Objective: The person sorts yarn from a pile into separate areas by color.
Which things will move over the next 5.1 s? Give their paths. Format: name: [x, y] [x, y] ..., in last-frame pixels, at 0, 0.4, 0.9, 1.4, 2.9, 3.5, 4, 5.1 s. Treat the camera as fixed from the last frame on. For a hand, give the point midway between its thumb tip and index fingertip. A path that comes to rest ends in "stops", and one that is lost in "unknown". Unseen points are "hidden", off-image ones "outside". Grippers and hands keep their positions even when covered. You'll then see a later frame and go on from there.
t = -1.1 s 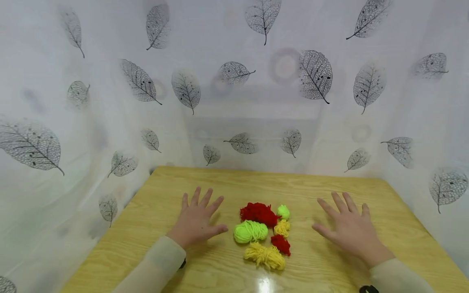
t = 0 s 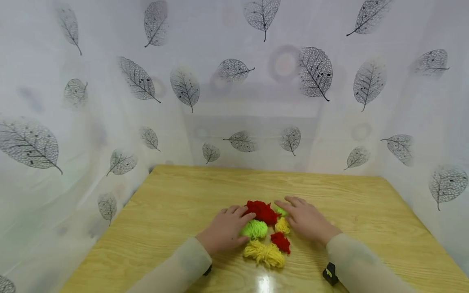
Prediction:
small green yarn ball: [281, 212] [289, 215] [314, 213] [348, 218] [353, 218] stops
large green yarn skein: [254, 230] [254, 231] [254, 232] [254, 232] [310, 219] [357, 232] [359, 236] [355, 230]
left hand: [253, 227] [250, 230] [249, 231] [250, 232] [303, 217] [348, 227] [352, 233] [326, 228]
right hand: [281, 209] [288, 216] [311, 214] [343, 218] [353, 221] [365, 223] [371, 223] [348, 211]

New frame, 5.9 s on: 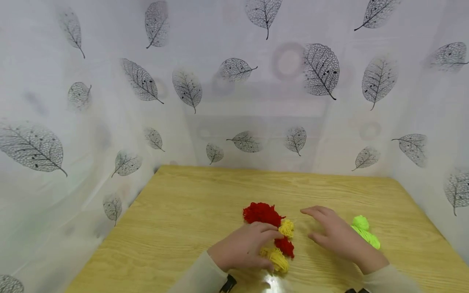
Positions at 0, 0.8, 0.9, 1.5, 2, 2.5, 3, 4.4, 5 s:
small yellow yarn ball: [287, 228] [289, 230] [289, 232] [295, 235] [292, 207] [297, 186] [288, 189] [289, 196] [289, 196]
large yellow yarn skein: [273, 258] [265, 261] [264, 262] [263, 261] [259, 263] [258, 265] [259, 264] [266, 205] [269, 193]
left hand: [279, 253] [266, 262] [265, 263] [265, 263] [265, 263] [264, 261] [264, 262] [267, 201] [267, 189]
right hand: [304, 223] [289, 236] [289, 236] [294, 235] [291, 207] [295, 185] [287, 189] [295, 195] [295, 197]

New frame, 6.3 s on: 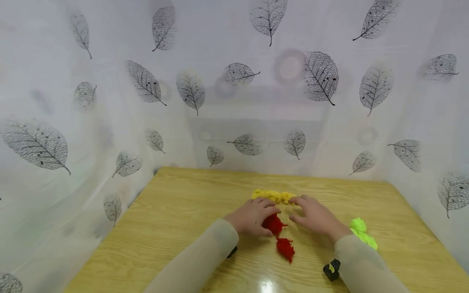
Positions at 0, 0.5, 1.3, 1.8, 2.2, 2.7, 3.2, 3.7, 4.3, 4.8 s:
large red yarn skein: [271, 224] [273, 225] [273, 224] [272, 225] [246, 222] [208, 221] [204, 223] stops
small red yarn ball: [285, 249] [285, 249] [284, 244] [284, 242] [285, 242] [285, 242] [287, 242] [279, 238] [231, 231] [215, 228]
left hand: [278, 224] [274, 222] [272, 223] [271, 226] [248, 221] [213, 216] [207, 217] [207, 213] [201, 212] [198, 211]
right hand: [289, 210] [285, 227] [278, 251] [278, 249] [277, 249] [278, 249] [279, 248] [275, 243] [226, 234] [212, 229]

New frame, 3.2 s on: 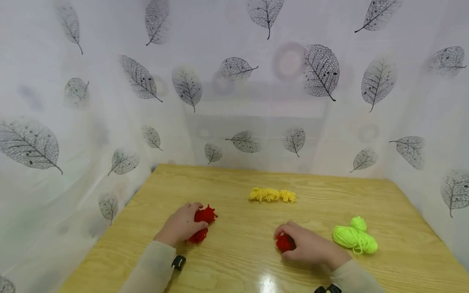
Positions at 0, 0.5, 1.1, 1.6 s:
small red yarn ball: [285, 242] [277, 238] [229, 231] [212, 228]
left hand: [205, 216] [204, 212] [197, 211] [195, 210]
right hand: [277, 248] [273, 243] [223, 234] [209, 229]

